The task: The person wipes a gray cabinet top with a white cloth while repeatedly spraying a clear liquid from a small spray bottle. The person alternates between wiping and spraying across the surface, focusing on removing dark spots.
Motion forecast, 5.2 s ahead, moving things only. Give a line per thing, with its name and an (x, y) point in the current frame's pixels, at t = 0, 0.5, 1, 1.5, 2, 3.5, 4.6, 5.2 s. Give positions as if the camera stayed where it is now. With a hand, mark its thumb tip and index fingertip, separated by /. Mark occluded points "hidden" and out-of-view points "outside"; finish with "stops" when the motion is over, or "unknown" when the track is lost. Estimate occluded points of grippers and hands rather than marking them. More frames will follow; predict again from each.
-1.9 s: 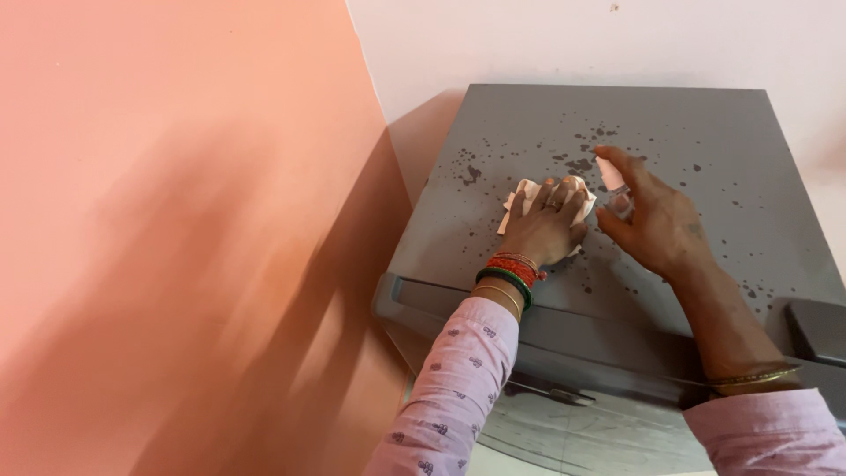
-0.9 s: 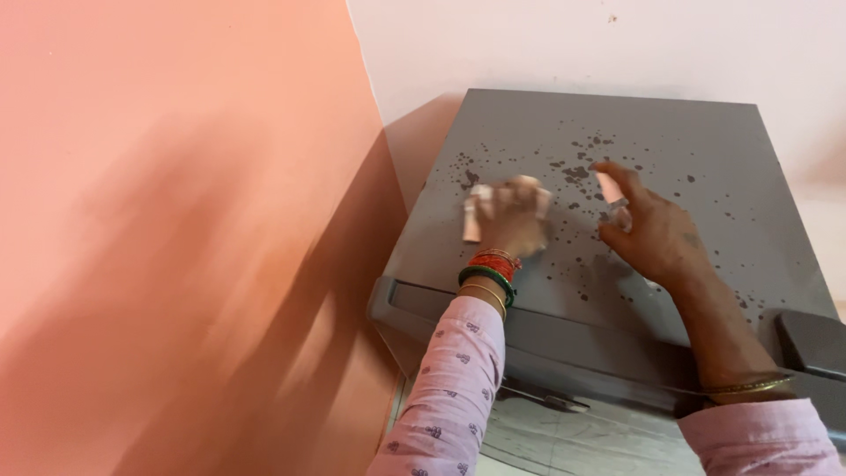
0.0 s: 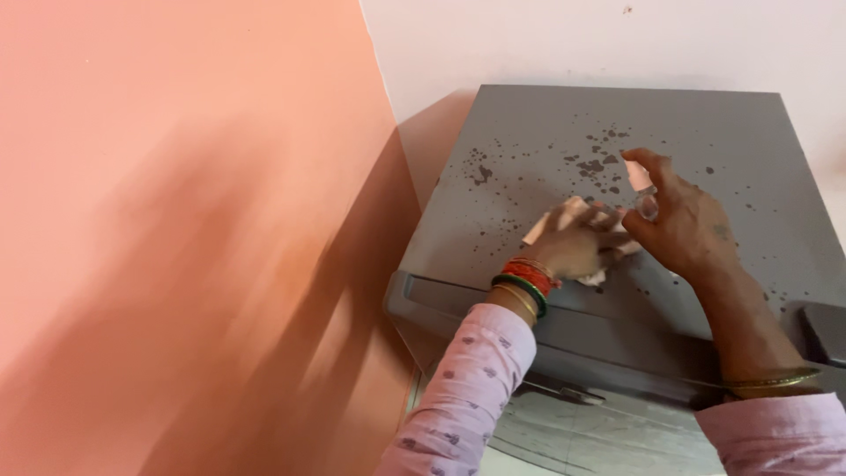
white cloth: (576, 235) (526, 218) (500, 213) (589, 238) (589, 251) (559, 223) (504, 236) (604, 292)
small clear spray bottle: (646, 205) (697, 198) (693, 202) (679, 204) (651, 201) hidden hidden hidden
left hand: (607, 260)/(625, 237) (554, 239)/(557, 224) (529, 215)/(523, 195) (615, 255)/(629, 228) (599, 298)/(621, 266) (581, 267)/(600, 216) (518, 259)/(544, 236) (605, 324)/(639, 307)
right hand: (635, 217)/(638, 157) (676, 214)/(686, 150) (681, 218)/(687, 157) (669, 221)/(679, 162) (632, 215)/(653, 151) (618, 210)/(588, 165) (602, 205)/(563, 166) (621, 214)/(583, 167)

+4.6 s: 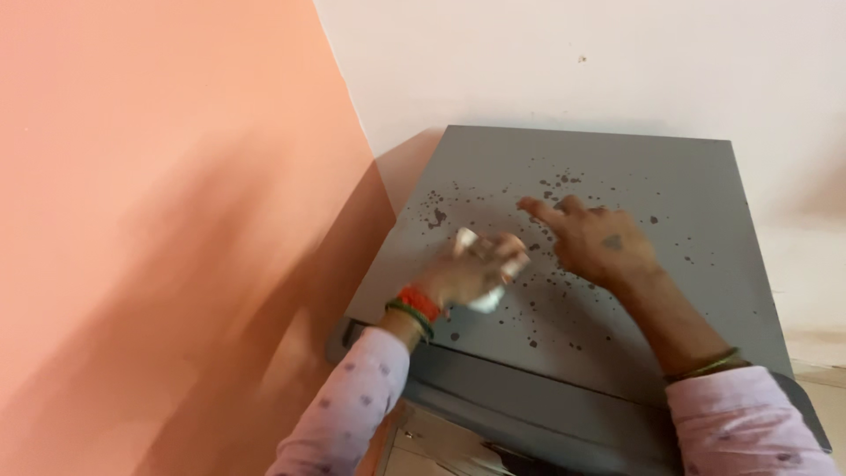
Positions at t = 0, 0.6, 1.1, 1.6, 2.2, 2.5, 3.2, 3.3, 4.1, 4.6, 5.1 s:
white cloth: (485, 264) (580, 322) (556, 310) (447, 241) (570, 274) (528, 258) (483, 231) (502, 238) (484, 217) (591, 266) (603, 289)
small clear spray bottle: hidden hidden (676, 221) (672, 232) (666, 246) (664, 253) (646, 203) (643, 196) (624, 208) (718, 251) (670, 258)
left hand: (498, 288)/(524, 265) (581, 353)/(614, 338) (569, 348)/(601, 331) (464, 263)/(481, 236) (575, 319)/(612, 292) (559, 284)/(582, 259) (510, 252)/(525, 219) (522, 263)/(544, 237) (509, 237)/(524, 212) (598, 297)/(639, 289) (603, 329)/(638, 318)
right hand: (571, 238)/(535, 200) (591, 247)/(555, 200) (677, 243)/(659, 202) (590, 239)/(550, 202) (602, 233)/(583, 189) (651, 259)/(643, 201) (612, 215)/(585, 175) (651, 204)/(630, 166) (629, 222)/(608, 174) (701, 273)/(691, 222) (667, 273)/(653, 219)

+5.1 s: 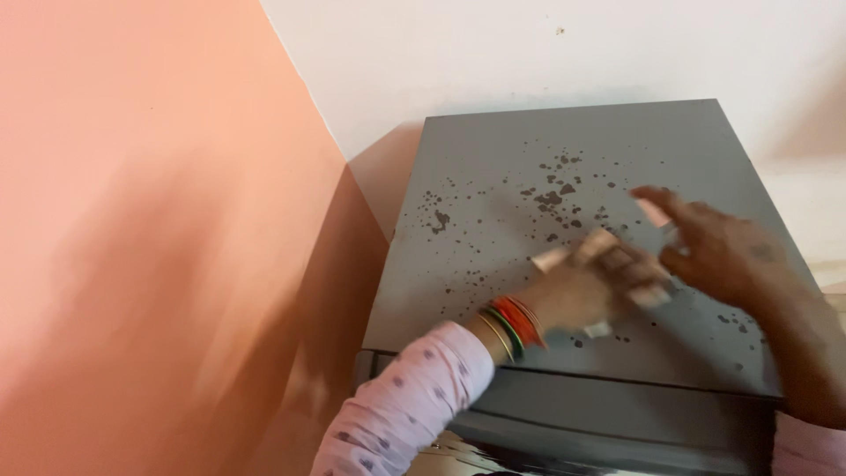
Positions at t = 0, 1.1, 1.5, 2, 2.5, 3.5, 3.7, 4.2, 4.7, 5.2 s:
white cloth: (603, 274) (499, 216) (683, 336) (544, 234) (509, 195) (592, 248) (707, 236) (557, 236) (528, 200) (529, 168)
small clear spray bottle: (669, 234) (682, 246) (669, 247) (725, 226) (709, 236) (644, 232) (648, 245) (638, 231) (649, 226) (648, 239)
left hand: (608, 315)/(642, 299) (515, 232)/(548, 213) (684, 353)/(712, 329) (560, 262)/(595, 242) (537, 195)/(568, 181) (586, 298)/(568, 300) (645, 271)/(640, 261) (565, 273)/(584, 245) (552, 223)/(549, 201) (555, 171)/(563, 158)
right hand: (668, 250)/(646, 195) (678, 262)/(651, 203) (671, 258)/(648, 201) (715, 240)/(708, 176) (701, 251)/(688, 174) (632, 247)/(621, 184) (623, 256)/(616, 189) (635, 241)/(625, 188) (648, 237)/(636, 184) (638, 248)/(637, 181)

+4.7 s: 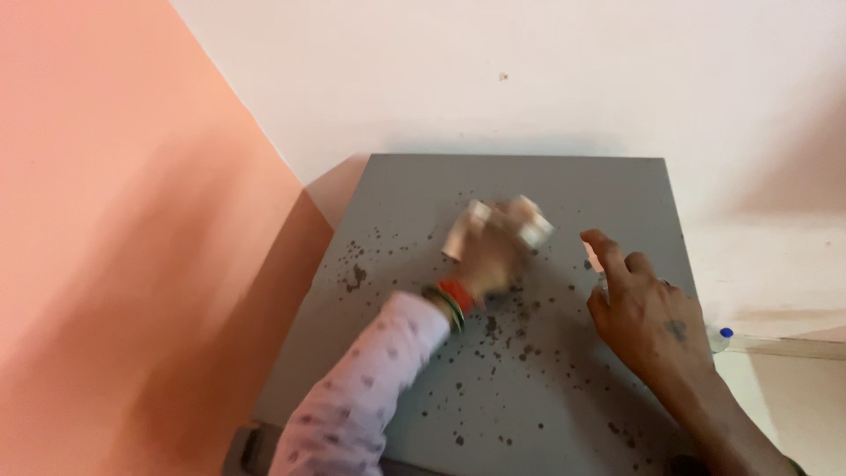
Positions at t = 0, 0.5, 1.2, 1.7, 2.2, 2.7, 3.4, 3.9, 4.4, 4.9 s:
white cloth: (497, 230) (500, 197) (500, 182) (519, 248) (558, 343) (508, 306) (531, 317) (441, 237) (446, 183) (537, 261)
small clear spray bottle: (603, 279) (598, 296) (587, 305) (568, 275) (516, 259) (537, 258) (566, 256) (563, 259) (581, 258) (575, 258)
left hand: (519, 257)/(519, 233) (526, 201)/(537, 188) (527, 193)/(529, 166) (524, 291)/(550, 258) (586, 371)/(597, 337) (533, 347)/(542, 317) (537, 348)/(556, 331) (459, 273)/(463, 238) (468, 204)/(481, 178) (562, 300)/(587, 263)
right hand: (601, 291)/(593, 232) (587, 304)/(592, 231) (577, 315)/(574, 244) (568, 279)/(551, 242) (526, 276)/(502, 220) (533, 276)/(524, 219) (552, 266)/(560, 212) (555, 268)/(545, 221) (568, 264)/(572, 211) (558, 259)/(567, 209)

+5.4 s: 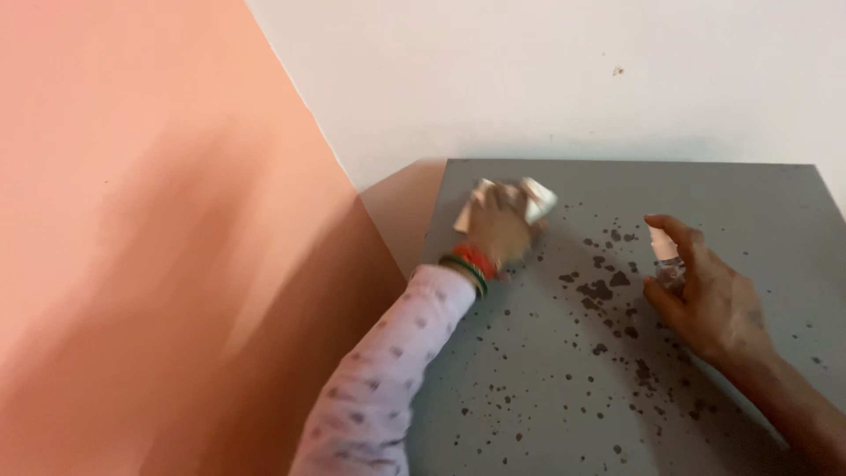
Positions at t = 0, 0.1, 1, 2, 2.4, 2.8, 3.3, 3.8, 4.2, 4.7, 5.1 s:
white cloth: (508, 209) (564, 249) (583, 353) (542, 387) (516, 361) (517, 369) (522, 367) (507, 410) (422, 368) (456, 291) (590, 394)
small clear spray bottle: (670, 270) (668, 276) (637, 274) (564, 316) (672, 354) (658, 342) (647, 370) (585, 400) (514, 358) (590, 373) (613, 367)
left hand: (541, 223)/(522, 190) (582, 284)/(582, 246) (583, 383)/(603, 360) (540, 437)/(566, 394) (528, 407)/(548, 359) (537, 419)/(548, 361) (542, 411)/(550, 350) (523, 445)/(535, 399) (440, 397)/(442, 345) (478, 319)/(472, 279) (612, 442)/(627, 394)
right hand: (654, 278)/(661, 220) (651, 281)/(657, 227) (622, 278)/(621, 224) (564, 327)/(535, 278) (668, 376)/(643, 304) (667, 363)/(636, 302) (656, 398)/(622, 336) (598, 424)/(550, 358) (534, 378)/(476, 326) (604, 396)/(553, 330) (621, 387)/(582, 318)

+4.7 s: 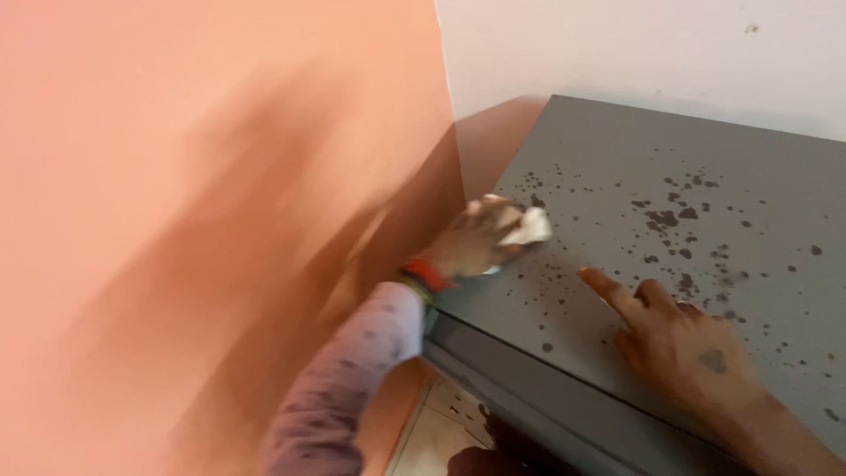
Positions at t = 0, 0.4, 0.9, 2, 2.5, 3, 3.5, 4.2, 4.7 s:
white cloth: (508, 226) (613, 339) (524, 281) (666, 217) (700, 346) (632, 251) (610, 169) (590, 176) (720, 239)
small clear spray bottle: (619, 317) (643, 316) (667, 303) (723, 288) (716, 285) (713, 288) (746, 286) (728, 285) (727, 287)
left hand: (523, 254)/(525, 219) (622, 381)/(648, 347) (525, 323)/(536, 278) (666, 237)/(698, 210) (697, 378)/(726, 353) (619, 288)/(664, 258) (623, 200)/(642, 166) (602, 209)/(626, 171) (715, 279)/(736, 261)
right hand: (627, 340)/(594, 274) (646, 335)/(626, 268) (674, 321)/(651, 254) (714, 305)/(719, 235) (708, 303)/(712, 241) (702, 304)/(715, 237) (727, 298)/(743, 234) (710, 292)/(723, 237) (712, 295)/(727, 234)

